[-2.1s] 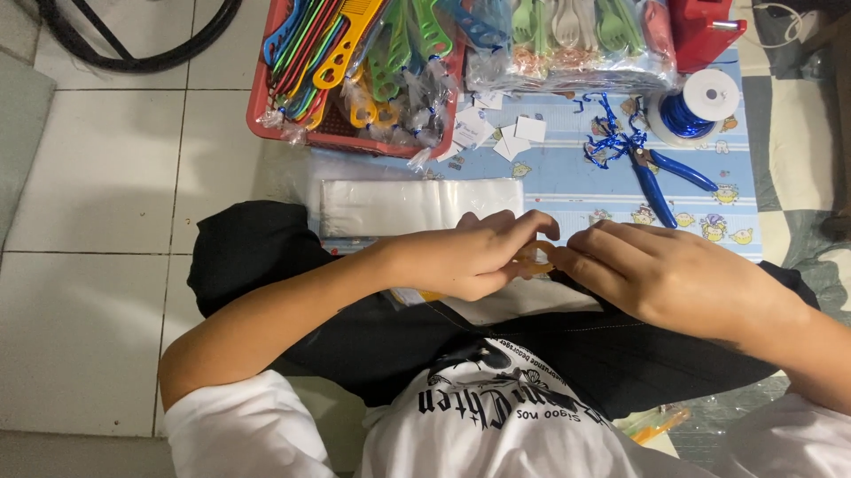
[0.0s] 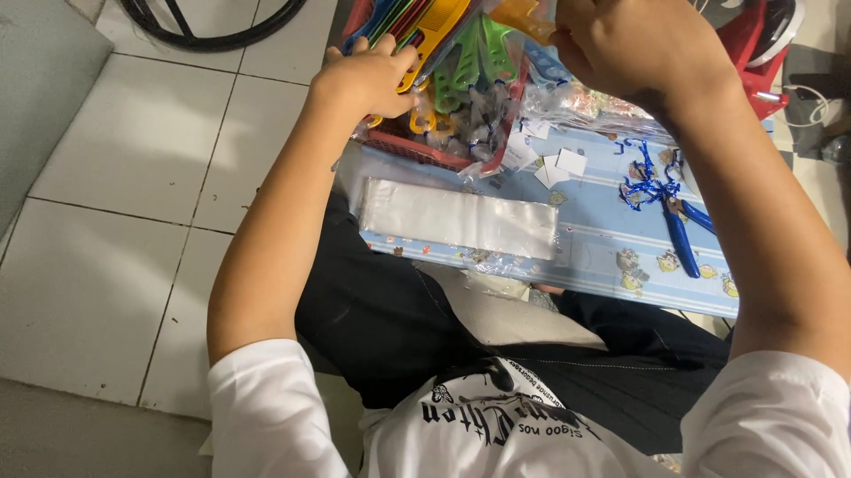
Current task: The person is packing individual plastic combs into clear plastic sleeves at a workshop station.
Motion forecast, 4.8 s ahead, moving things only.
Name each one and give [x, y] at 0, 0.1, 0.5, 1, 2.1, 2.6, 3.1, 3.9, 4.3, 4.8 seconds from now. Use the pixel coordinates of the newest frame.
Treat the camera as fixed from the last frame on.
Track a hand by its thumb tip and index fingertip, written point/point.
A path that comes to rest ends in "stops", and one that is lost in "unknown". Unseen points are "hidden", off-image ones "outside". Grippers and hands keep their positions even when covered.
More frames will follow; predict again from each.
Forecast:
yellow comb in clear sleeve: [521, 16] [520, 17] [498, 23] [504, 30] stops
clear plastic sleeve: hidden hidden hidden [352, 161] [343, 180] [321, 175] [371, 132] [544, 265] [549, 281] [561, 287]
left hand: [414, 98]/[406, 66] [413, 97]/[406, 65] [410, 92]/[402, 65] [407, 91]/[404, 60] [330, 182]/[312, 147] [305, 159]/[296, 147] [355, 114]/[378, 81] [545, 256]/[606, 175] [546, 254]/[589, 201] [555, 259]/[587, 246]
right hand: [560, 19]/[577, 14] [564, 28]/[567, 15] [500, 66]/[514, 52] [507, 254]/[501, 225] [585, 290]/[582, 268] [580, 290]/[575, 270] [592, 287]/[588, 265] [582, 264]/[629, 201] [561, 267]/[597, 211] [566, 256]/[582, 225]

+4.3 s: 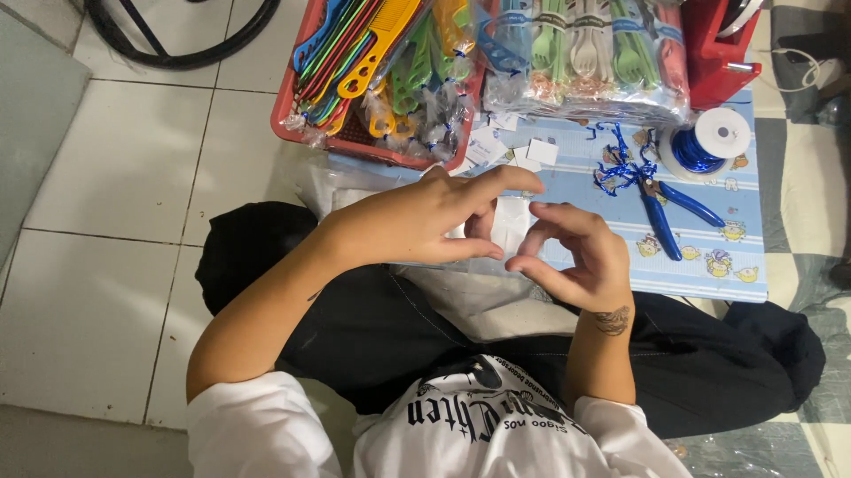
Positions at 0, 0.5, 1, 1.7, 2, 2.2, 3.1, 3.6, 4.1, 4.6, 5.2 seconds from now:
clear plastic sleeve: [489, 285] [505, 290] [519, 289] [525, 316] [533, 306] [542, 299] [531, 291] [519, 319] [520, 338] [523, 336] [530, 322]
blue plastic comb: [322, 33] [322, 33] [322, 33] [318, 33] [315, 19] [301, 43] [445, 190] [460, 177] stops
left hand: [493, 256]/[527, 199] [500, 261]/[531, 245] [493, 254]/[513, 239] [299, 60]/[296, 51] [270, 30]/[273, 27] outside/[246, 7] [374, 83]/[398, 89] [355, 86]/[381, 94] [356, 85]/[382, 97] [362, 91]/[387, 100] [357, 96]/[382, 103]
right hand: [514, 266]/[540, 208] [521, 254]/[533, 222] [536, 275]/[539, 267] [551, 292]/[556, 284] [557, 295]/[562, 286] [563, 290]/[566, 283] [547, 277]/[550, 272] [544, 291]/[547, 284] [546, 300]/[548, 293] [541, 295]/[547, 289] [541, 277]/[545, 272]

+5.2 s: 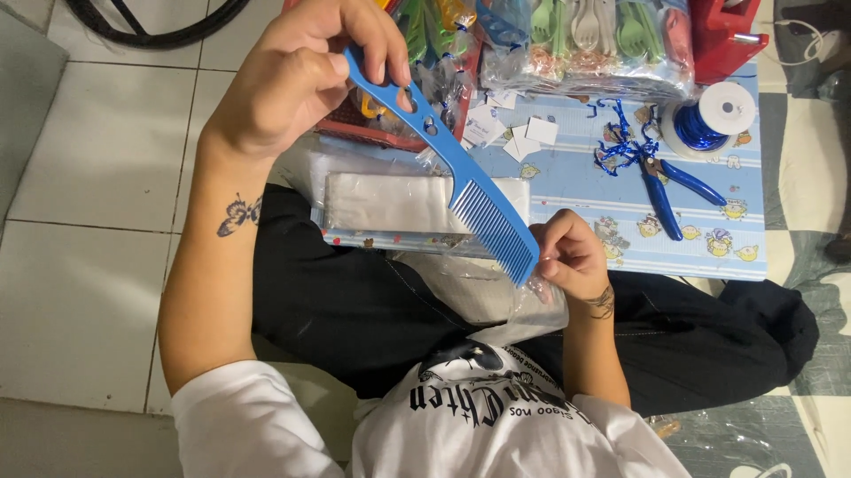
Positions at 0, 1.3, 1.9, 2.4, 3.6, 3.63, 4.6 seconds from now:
clear plastic sleeve: [532, 308] [513, 238] [511, 240] [515, 258] [509, 257] [508, 257] [510, 249]
blue plastic comb: [455, 159] [610, 139] [504, 247] [509, 263] stops
left hand: [346, 72]/[374, 79] [527, 247]/[532, 223] [514, 209]/[535, 213] [503, 217]/[516, 197] [537, 234]/[528, 217] [536, 231]/[528, 217] [523, 227]/[524, 222]
right hand: [542, 262]/[546, 256] [558, 214]/[609, 202] [575, 246]/[576, 222] [532, 247]/[537, 242] [539, 229]/[544, 222] [538, 230]/[543, 223] [557, 223]/[561, 209]

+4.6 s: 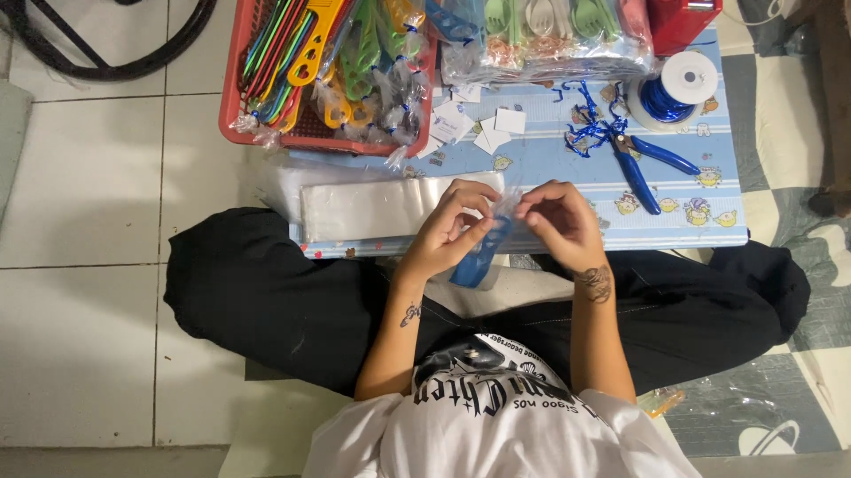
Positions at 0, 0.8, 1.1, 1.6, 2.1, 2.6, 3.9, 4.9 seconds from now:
clear plastic sleeve: [484, 244] [475, 257] [474, 254] [473, 253] [470, 252] [472, 254] [471, 246] [515, 231]
blue plastic comb: [480, 255] [471, 261] [471, 260] [469, 261] [468, 261] [469, 265] [463, 259] [513, 239]
small white label card: [511, 121] [537, 124] [556, 171] [533, 194] [497, 205] [483, 219] [493, 213] hidden
left hand: [492, 222]/[493, 217] [492, 232]/[468, 189] [494, 232]/[471, 186] [493, 232]/[473, 185] [493, 230]/[473, 184] [496, 231]/[479, 183] [504, 228]/[492, 224] [482, 232]/[485, 202]
right hand: [528, 213]/[530, 199] [541, 135]/[538, 131] [553, 195]/[554, 176] [538, 199]/[527, 177] [515, 206]/[514, 202] [499, 220]/[502, 213] [510, 205]/[510, 200] [554, 207]/[552, 200]

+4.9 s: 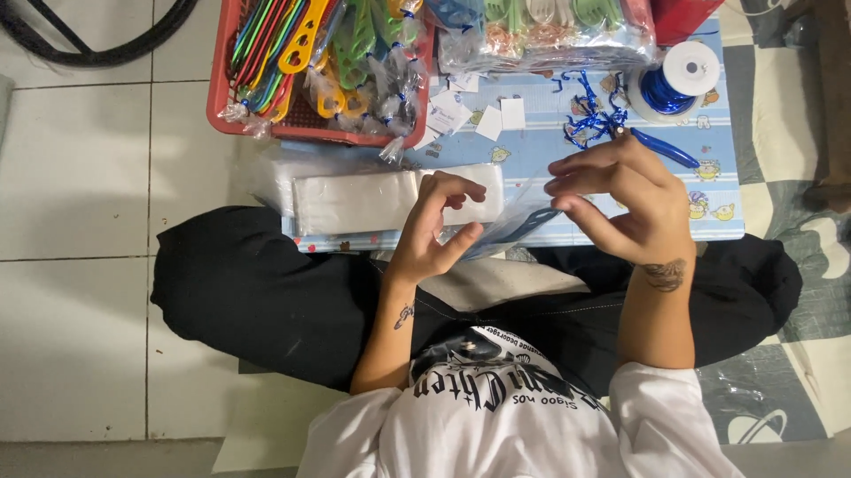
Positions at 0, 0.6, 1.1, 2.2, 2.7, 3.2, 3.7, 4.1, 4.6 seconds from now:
clear plastic sleeve: [515, 226] [509, 240] [496, 240] [497, 239] [485, 242] [494, 237] [493, 238] [503, 251] [530, 255]
blue plastic comb: [512, 234] [502, 249] [483, 248] [484, 249] [477, 248] [483, 241] [489, 241] [499, 253] [508, 258]
left hand: [480, 226]/[483, 195] [489, 232]/[493, 219] [492, 225]/[493, 222] [488, 222]/[509, 210] [487, 217]/[487, 212] [506, 229]/[493, 229] [488, 232]/[487, 239] [506, 229]/[497, 234] [525, 261]/[517, 261]
right hand: [554, 201]/[553, 193] [536, 238]/[548, 225] [523, 225]/[535, 218] [520, 220]/[523, 216] [509, 222]/[513, 217] [511, 214]/[512, 215] [505, 227]/[502, 223] [512, 213]/[489, 199] [534, 263]/[532, 241]

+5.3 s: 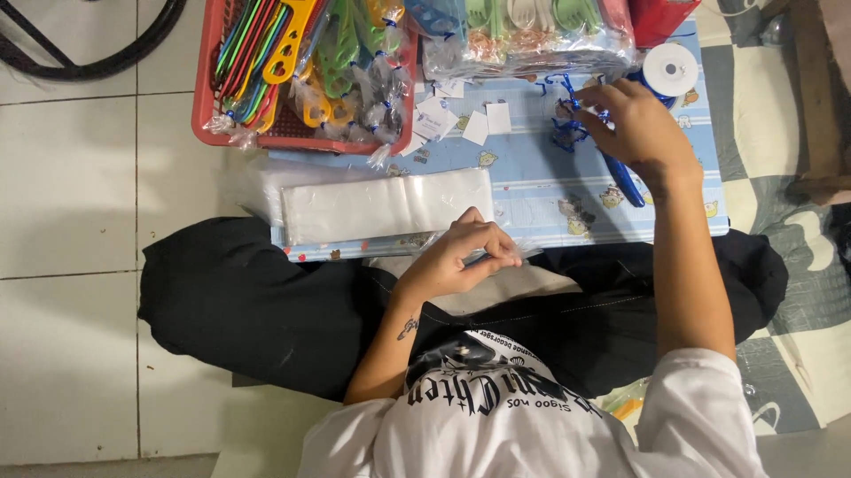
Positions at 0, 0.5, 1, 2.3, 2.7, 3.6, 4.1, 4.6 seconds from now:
clear plastic sleeve: [495, 258] [491, 256] [490, 252] [479, 246] [482, 238] [472, 252] [467, 265] [480, 255]
blue metallic twist tie: hidden hidden [579, 132] [528, 158] [495, 208] [495, 225] [496, 235] [500, 225]
left hand: [512, 267]/[499, 267] [502, 254]/[485, 260] [501, 253]/[483, 257] [497, 234]/[484, 238] [493, 228]/[495, 228] [495, 242]/[498, 238] [493, 238]/[495, 231] [477, 232]/[495, 211]
right hand: [577, 125]/[577, 104] [581, 131]/[579, 120] [591, 137]/[581, 114] [529, 197]/[536, 187] [507, 230]/[505, 220] [507, 253]/[496, 235] [501, 242]/[504, 228] [510, 238]/[508, 235]

